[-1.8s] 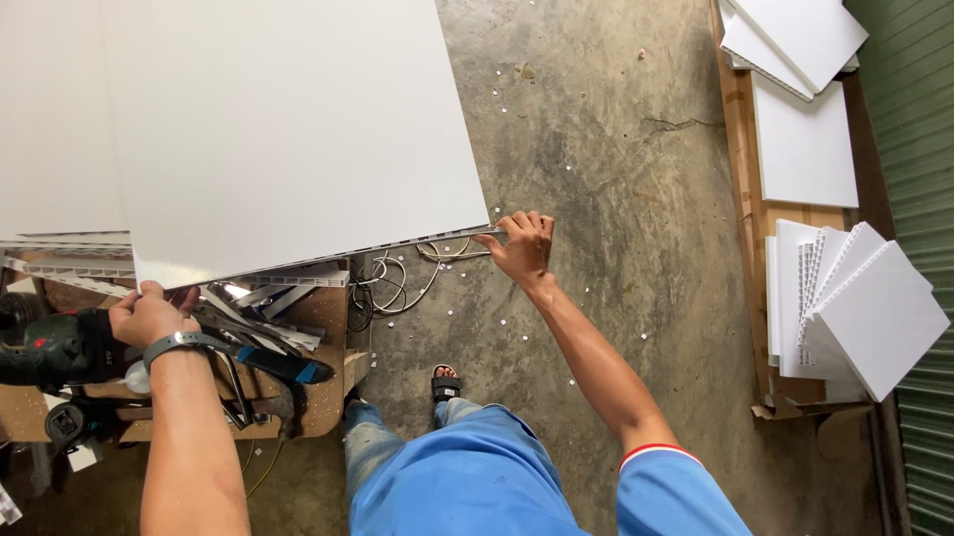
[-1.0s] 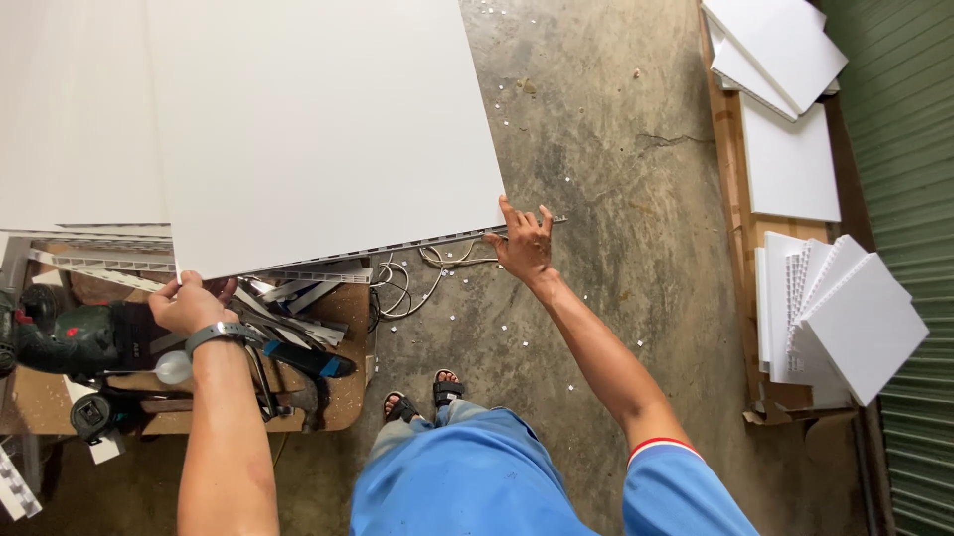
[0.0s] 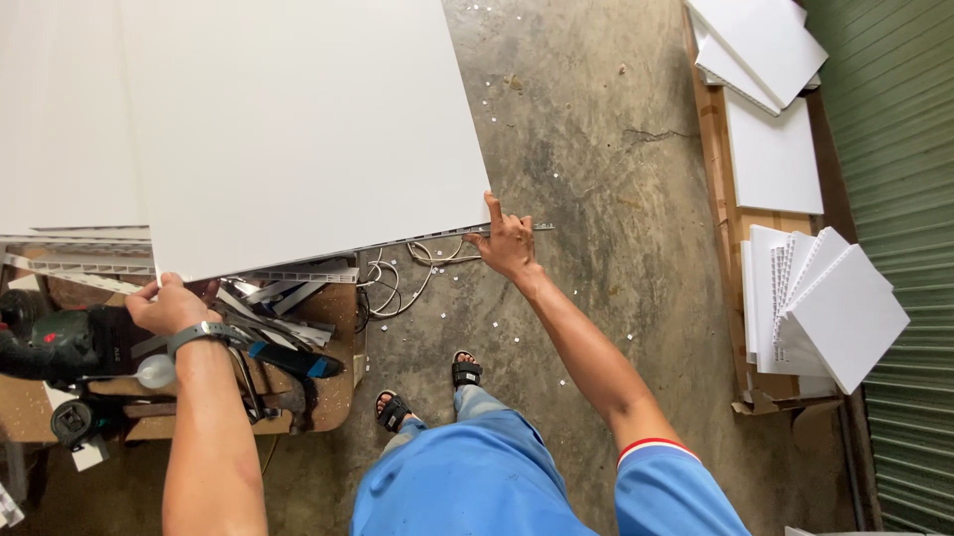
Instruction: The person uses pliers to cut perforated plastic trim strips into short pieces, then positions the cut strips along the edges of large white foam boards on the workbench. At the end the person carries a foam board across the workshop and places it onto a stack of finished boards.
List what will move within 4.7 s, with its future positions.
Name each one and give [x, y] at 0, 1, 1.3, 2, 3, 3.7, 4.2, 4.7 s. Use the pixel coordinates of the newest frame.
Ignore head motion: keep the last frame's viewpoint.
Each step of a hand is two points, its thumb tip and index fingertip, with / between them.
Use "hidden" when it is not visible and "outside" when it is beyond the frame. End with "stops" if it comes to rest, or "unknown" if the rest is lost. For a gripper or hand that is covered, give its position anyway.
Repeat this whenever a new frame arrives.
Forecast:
grey perforated trim strip: [358, 250] [326, 501] outside outside [291, 429] [278, 475] [271, 504] [283, 475]
blue and black utility knife: [289, 359] [289, 359] [289, 359] [255, 357] [435, 293] [460, 276] [409, 273] [441, 293]
left hand: [164, 275]/[159, 284] outside outside outside [234, 350]/[226, 327] [321, 254]/[305, 211] [310, 267]/[316, 218] [322, 261]/[315, 218]
right hand: [462, 240]/[490, 193] [459, 227]/[455, 229] [464, 203]/[451, 213] [253, 330]/[264, 310] [442, 276]/[434, 282] [460, 256]/[448, 261] [412, 256]/[412, 255] [446, 273]/[437, 276]

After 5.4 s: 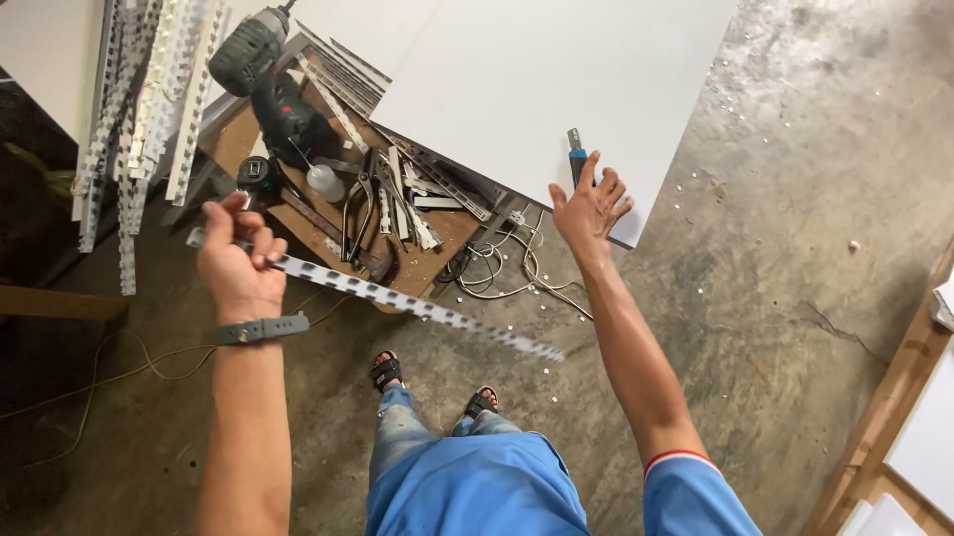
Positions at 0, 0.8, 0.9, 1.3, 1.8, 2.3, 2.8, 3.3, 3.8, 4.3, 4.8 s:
grey perforated trim strip: [380, 295] [493, 249] [506, 243] [508, 229] [510, 236] [514, 248] [499, 242] [631, 291] [498, 251] [497, 220] [494, 223]
blue and black utility knife: [580, 167] [585, 211] stops
left hand: [209, 204]/[249, 201] [351, 170]/[350, 167] [376, 160]/[365, 155] [384, 156]/[373, 152] [378, 159]/[365, 155] [386, 182]/[340, 156] [390, 187]/[361, 167] [542, 273]/[545, 226] [388, 181]/[362, 169] [401, 170]/[360, 153] [390, 165]/[362, 155]
right hand: [553, 189]/[594, 156] [622, 335]/[634, 324] [639, 329]/[653, 320] [672, 311]/[668, 303] [635, 293]/[631, 287] [623, 290]/[623, 285] [616, 305]/[617, 299] [607, 283]/[621, 274] [560, 310]/[574, 290] [614, 302]/[625, 296] [610, 297]/[621, 291]

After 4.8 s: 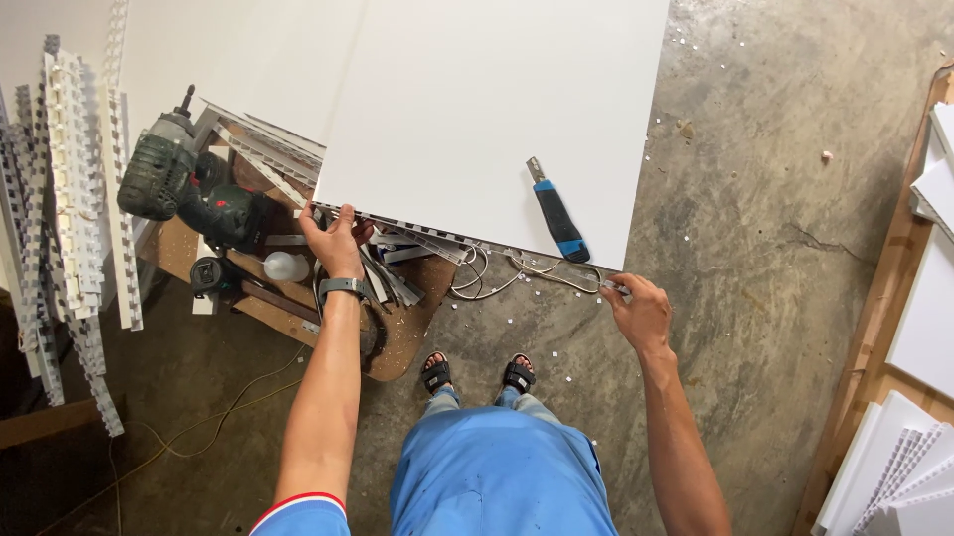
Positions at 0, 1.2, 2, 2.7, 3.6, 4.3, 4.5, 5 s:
grey perforated trim strip: [470, 243] [456, 246] [412, 269] [462, 223] [230, 447] [177, 426] [175, 383] [184, 352]
metal pliers: [329, 268] [329, 268] [329, 268] [329, 268] [329, 268] [361, 265] [314, 332] [216, 347]
left hand: [348, 208]/[316, 202] [328, 209]/[303, 195] [316, 211]/[321, 195] [462, 230]/[460, 190] [245, 448]/[207, 399] [138, 396]/[142, 357] [137, 360]/[164, 325] [185, 362]/[199, 333]
right hand: [600, 292]/[610, 282] [588, 287]/[613, 286] [534, 361]/[537, 345] [482, 335]/[479, 318] [363, 279]/[373, 252] [396, 291]/[393, 271] [382, 374]/[351, 332] [303, 405]/[282, 381]

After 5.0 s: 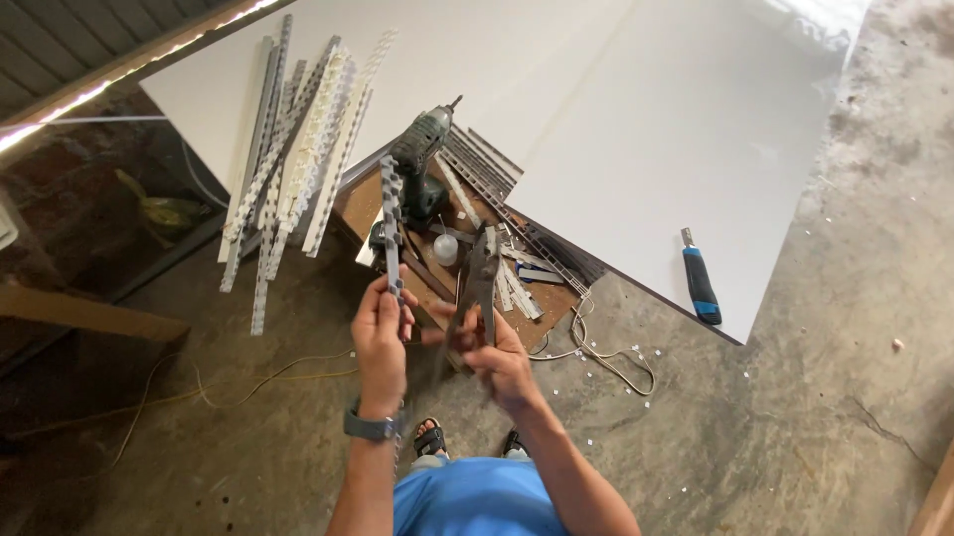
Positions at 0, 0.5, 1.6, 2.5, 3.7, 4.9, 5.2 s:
grey perforated trim strip: [395, 286] [407, 318] [377, 351] [345, 385] [333, 415] [317, 449] [375, 403]
metal pliers: [479, 283] [464, 377] [434, 408] [404, 423] [405, 432] [470, 285] [465, 267]
left hand: [395, 293]/[409, 277] [401, 324]/[415, 303] [358, 349]/[393, 350] [330, 378]/[359, 355] [309, 380]/[332, 380] [314, 389]/[331, 389] [389, 358]/[405, 372]
right hand: [476, 363]/[470, 336] [496, 402]/[477, 390] [476, 419]/[468, 411] [463, 430]/[441, 424] [455, 460]/[441, 445] [473, 302]/[481, 280] [461, 320]/[453, 300]

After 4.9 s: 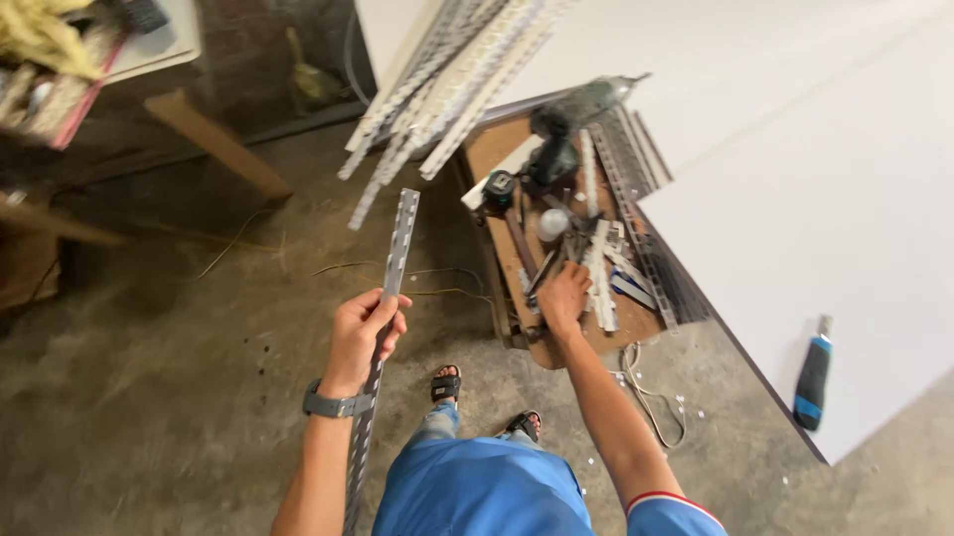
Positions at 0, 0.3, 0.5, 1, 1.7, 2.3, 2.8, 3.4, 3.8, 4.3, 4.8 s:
grey perforated trim strip: [376, 354] [446, 340] [592, 367] [661, 401] [688, 365] [688, 352] [685, 345] [689, 338] [688, 336] [691, 335] [684, 340]
metal pliers: [555, 265] [561, 246] stops
left hand: [394, 300]/[408, 306] [475, 305]/[482, 324] [591, 354]/[577, 376] [607, 398]/[602, 399] [606, 228]/[587, 193] [623, 224]/[606, 194] [630, 236]/[597, 189] [627, 232]/[605, 179] [625, 230]/[600, 181] [638, 225]/[624, 186] [638, 282]/[610, 266]
right hand: [550, 282]/[568, 265] [541, 296]/[540, 273] [637, 358]/[619, 332] outside [783, 494]/[773, 479] [762, 476]/[758, 465] [752, 453]/[750, 444] [726, 427]/[794, 425] [727, 415]/[786, 419] [730, 415]/[784, 422] [729, 422]/[778, 430]

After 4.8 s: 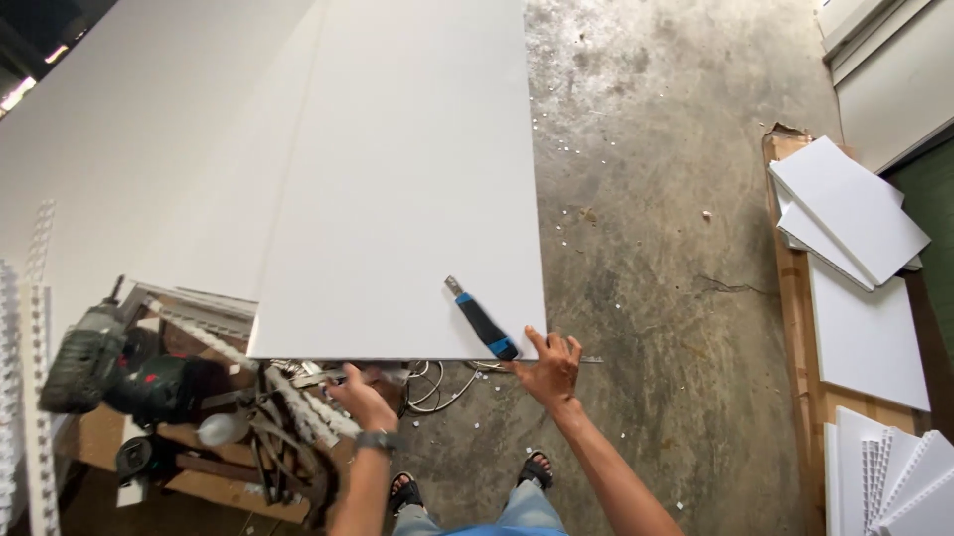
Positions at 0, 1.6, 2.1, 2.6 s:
large white foam board: [410, 164] [410, 164] [363, 152] [373, 153]
right hand: [504, 364]/[528, 329] [535, 69]/[533, 55] [460, 41]/[444, 19] [477, 66]/[458, 54]

